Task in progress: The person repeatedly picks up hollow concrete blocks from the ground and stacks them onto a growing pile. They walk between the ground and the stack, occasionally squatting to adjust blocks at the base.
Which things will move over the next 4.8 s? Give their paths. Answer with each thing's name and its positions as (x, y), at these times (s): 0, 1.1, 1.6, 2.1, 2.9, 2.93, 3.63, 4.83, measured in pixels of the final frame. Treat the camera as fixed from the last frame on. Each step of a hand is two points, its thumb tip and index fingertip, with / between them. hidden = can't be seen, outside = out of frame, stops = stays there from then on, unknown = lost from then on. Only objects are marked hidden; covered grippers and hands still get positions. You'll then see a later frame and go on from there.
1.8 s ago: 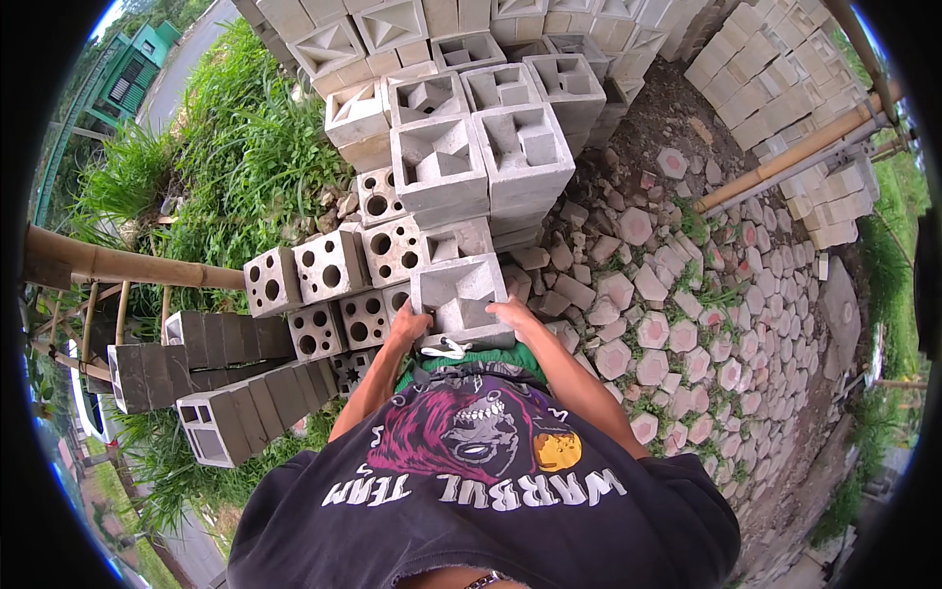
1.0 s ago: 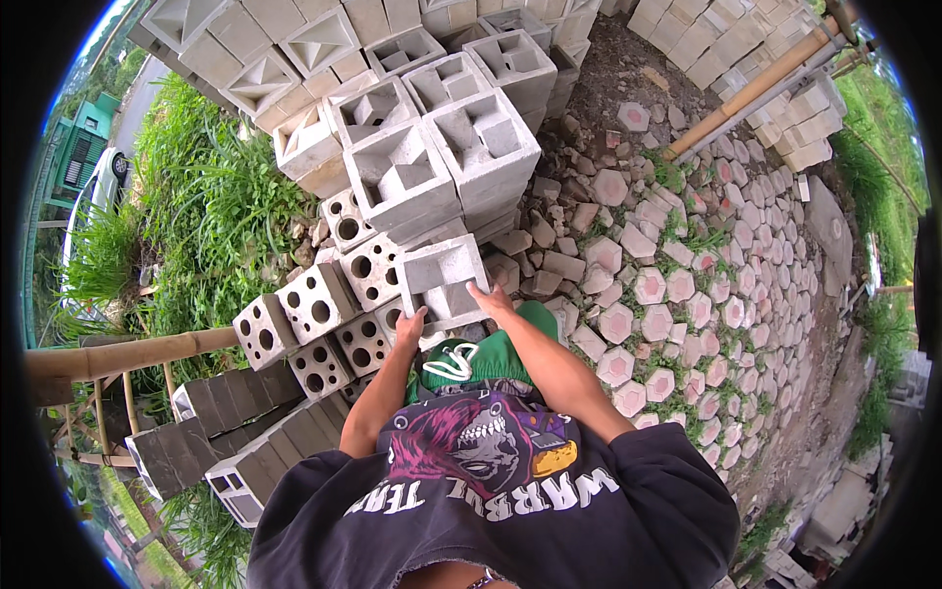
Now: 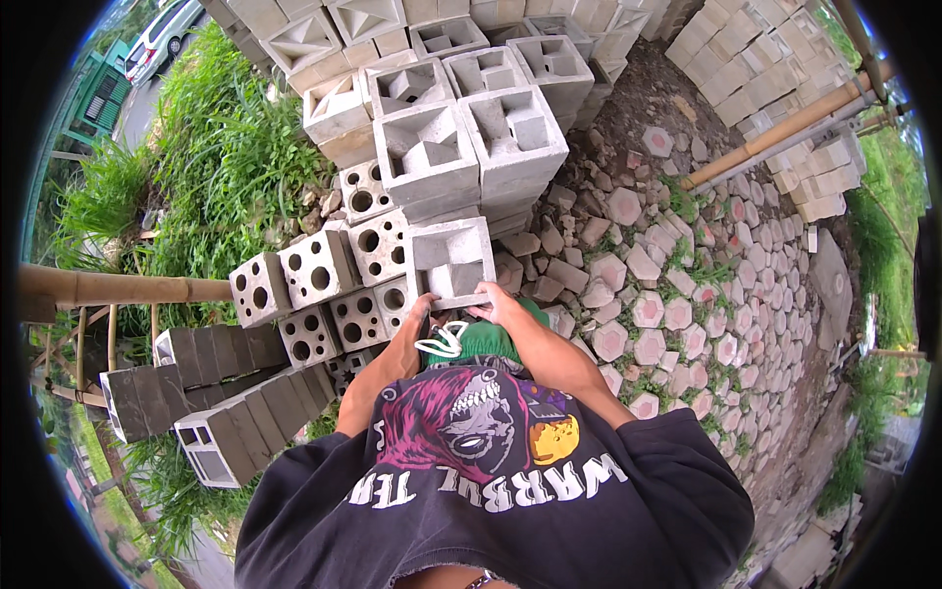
light gray square concrete breeze block: (450, 262) (460, 240) (460, 240) (460, 240) hidden hidden hidden hidden
left hand: (438, 290)/(442, 296) (428, 259)/(433, 278) (507, 291)/(505, 291) (622, 331)/(615, 322) (728, 398)/(719, 398) (729, 404)/(721, 404) (758, 423)/(758, 413) (745, 514)/(733, 512)
right hand: (475, 285)/(476, 287) (531, 259)/(518, 264) (533, 324)/(534, 328) (620, 338)/(607, 346) (711, 409)/(699, 407) (714, 414)/(703, 411) (745, 431)/(737, 435) (729, 521)/(726, 519)

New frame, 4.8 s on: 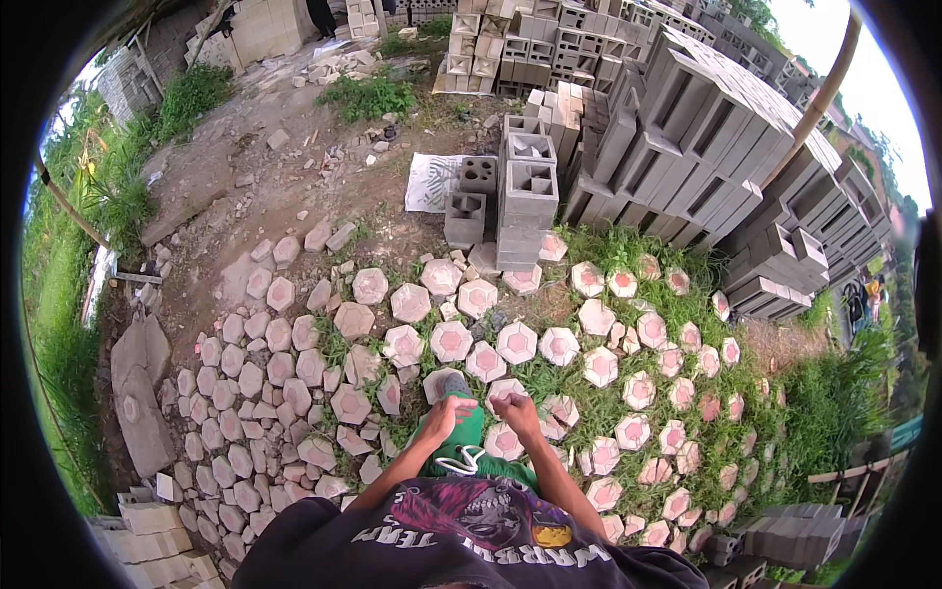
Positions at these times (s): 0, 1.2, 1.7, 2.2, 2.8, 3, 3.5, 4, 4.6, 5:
gray square concrete breeze block: (530, 186) (530, 186) (530, 186) (530, 186) (529, 193) (533, 195) (533, 203) (533, 203) (537, 215) (535, 206)
left hand: (452, 392)/(473, 404) (532, 227)/(534, 236) (530, 206)/(537, 226) (515, 210)/(500, 223) (520, 220)/(507, 234) (521, 221)/(507, 225) (521, 218)/(509, 218) (525, 232)/(508, 235) (509, 251)/(518, 253) (506, 255)/(517, 250)
right hand: (492, 397)/(502, 412) (559, 248)/(556, 254) (564, 219)/(563, 226) (572, 230)/(577, 236) (550, 203)/(561, 213) (549, 206)/(561, 214) (551, 223)/(559, 226) (545, 215)/(547, 215) (557, 230)/(557, 228) (561, 200)/(557, 210)

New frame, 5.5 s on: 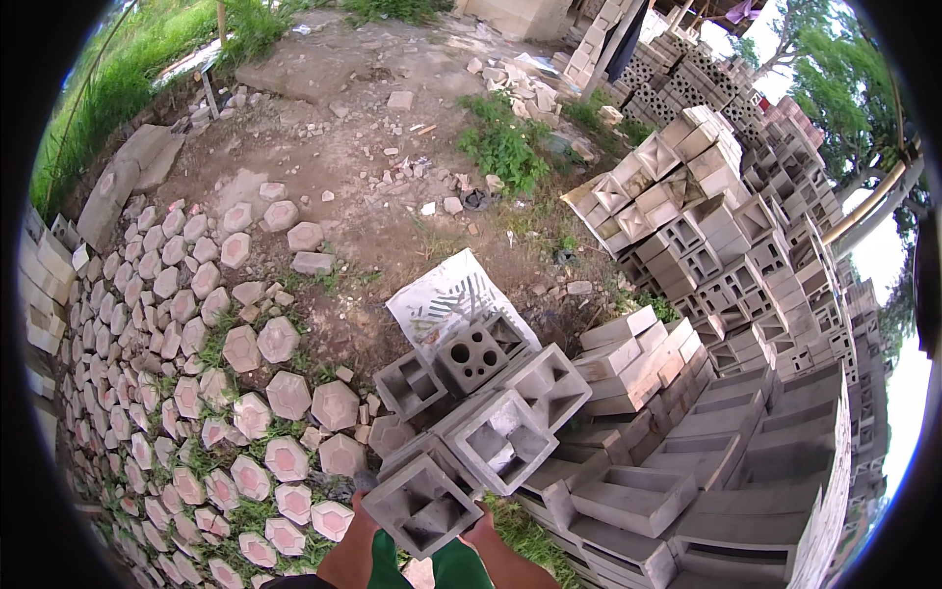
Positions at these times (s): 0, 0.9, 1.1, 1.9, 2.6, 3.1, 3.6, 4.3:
gray square concrete breeze block: (421, 505) (461, 588) outside outside hidden hidden hidden hidden
left hand: (367, 489)/(389, 485) (383, 538)/(402, 529) (341, 537)/(370, 525) outside unknown
right hand: (476, 501)/(459, 497) (488, 502)/(459, 512) (464, 496)/(435, 508) (237, 556)/(246, 573) (140, 568)/(160, 587) unknown

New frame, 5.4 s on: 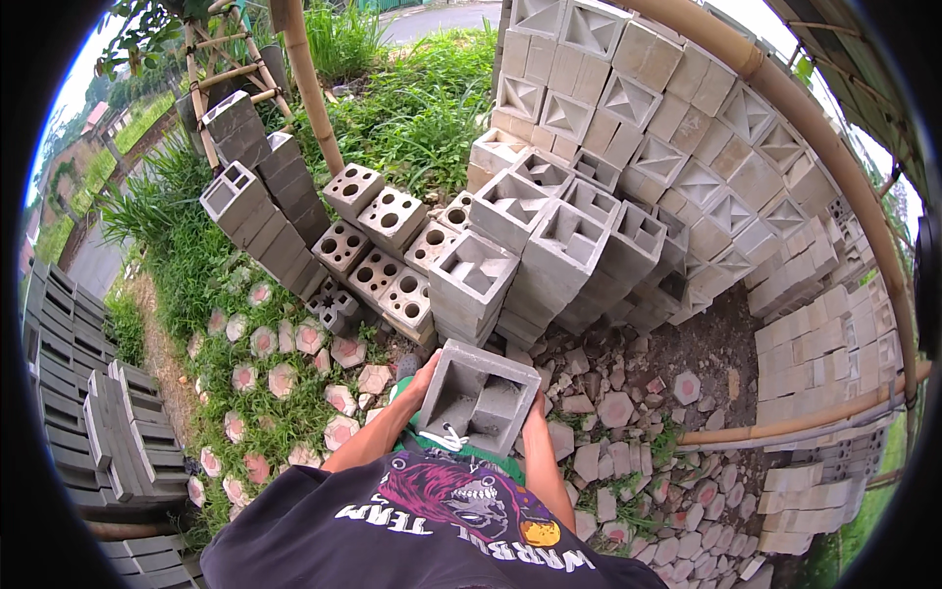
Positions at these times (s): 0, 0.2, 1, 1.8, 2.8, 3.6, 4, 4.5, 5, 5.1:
gray square concrete breeze block: (478, 399) (468, 352) (445, 293) (461, 285) (474, 264) (481, 253) stops
left hand: (439, 349)/(455, 359) (440, 306)/(451, 323) (428, 263)/(433, 283) (437, 260)/(449, 279) (443, 275)/(447, 271) (456, 260)/(457, 261) (456, 258)/(450, 265) (451, 249)/(452, 256) (456, 257)/(451, 260) (458, 259)/(451, 260)
right hand: (539, 372)/(516, 372) (527, 346)/(508, 337) (511, 288)/(494, 290) (503, 288)/(502, 303) (482, 308)/(493, 304) (493, 285)/(502, 293) (464, 337)/(465, 346) (450, 413)/(444, 417) (463, 385)/(464, 392) (474, 369)/(475, 375)

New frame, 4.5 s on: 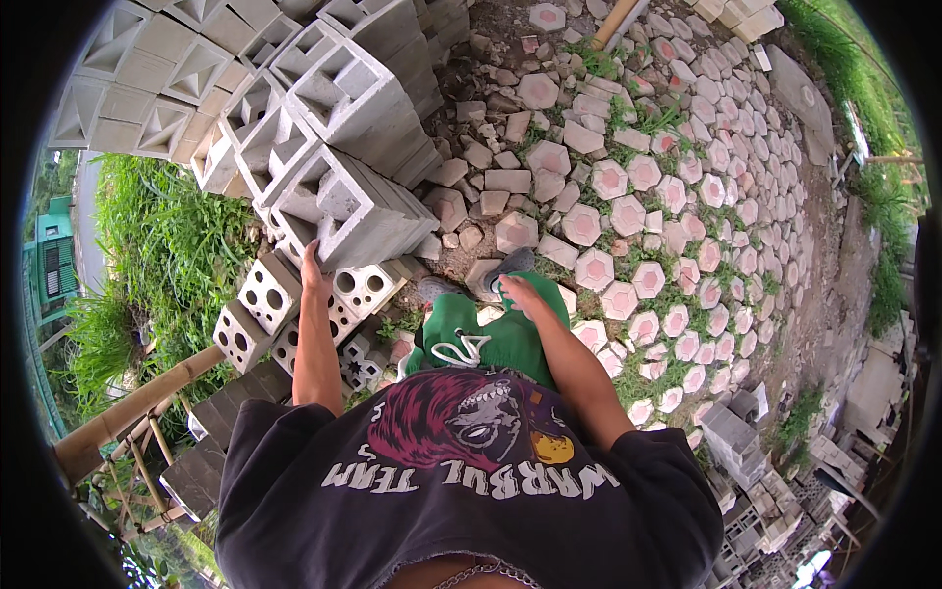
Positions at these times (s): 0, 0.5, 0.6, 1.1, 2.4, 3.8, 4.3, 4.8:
left hand: (315, 240)/(323, 238) (325, 235)/(328, 238) (328, 234)/(327, 238) (313, 236)/(329, 240) (328, 217)/(338, 222) (296, 250)/(295, 256) (463, 279)/(464, 286) (684, 325)/(671, 328)
right hand: (500, 274)/(502, 279) (472, 252)/(479, 252) (458, 237)/(463, 236) (406, 161)/(401, 174) (428, 150)/(424, 170) (445, 291)/(447, 269) (618, 354)/(616, 348) (650, 395)/(641, 392)

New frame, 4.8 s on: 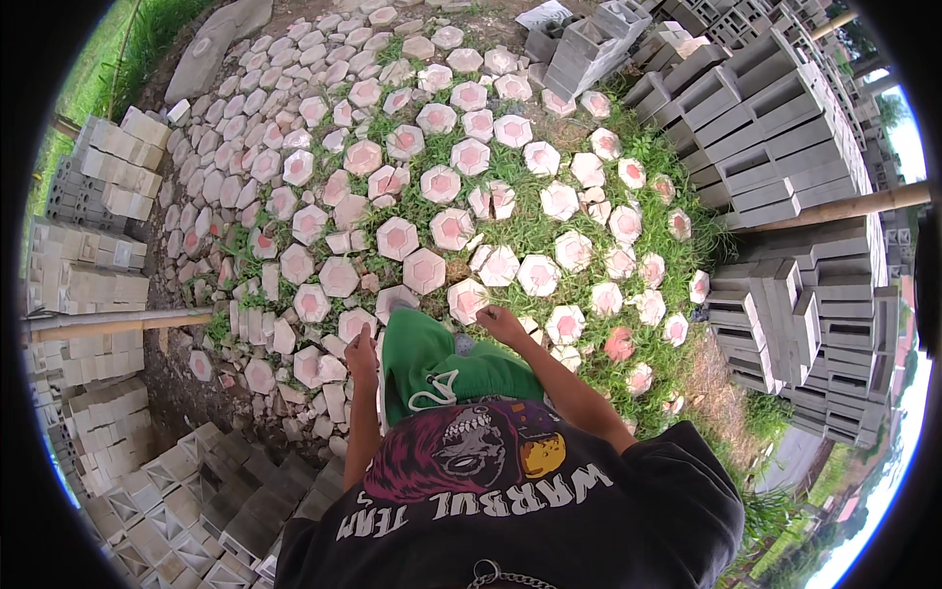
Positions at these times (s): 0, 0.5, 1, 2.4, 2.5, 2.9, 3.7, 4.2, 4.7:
gray concrete breeze block with whitish face: (615, 21) (615, 21) (615, 21) (615, 21) (615, 21) (615, 21) (623, 21) (652, 19) (635, 23)
left hand: (367, 325)/(373, 346) (386, 170)/(381, 191) (432, 103)/(439, 116) (608, 25)/(603, 33) (604, 24)/(599, 32) (593, 10)/(586, 16) (612, 15)/(602, 18) (611, 18)/(619, 28) (597, 37)/(598, 37)
right hand: (476, 316)/(478, 318) (474, 213)/(476, 221) (528, 137)/(521, 153) (655, 81)/(653, 88) (651, 75)/(650, 82) (641, 52)/(629, 61) (640, 49)/(627, 48) (660, 26)/(646, 34) (614, 4)/(608, 19)

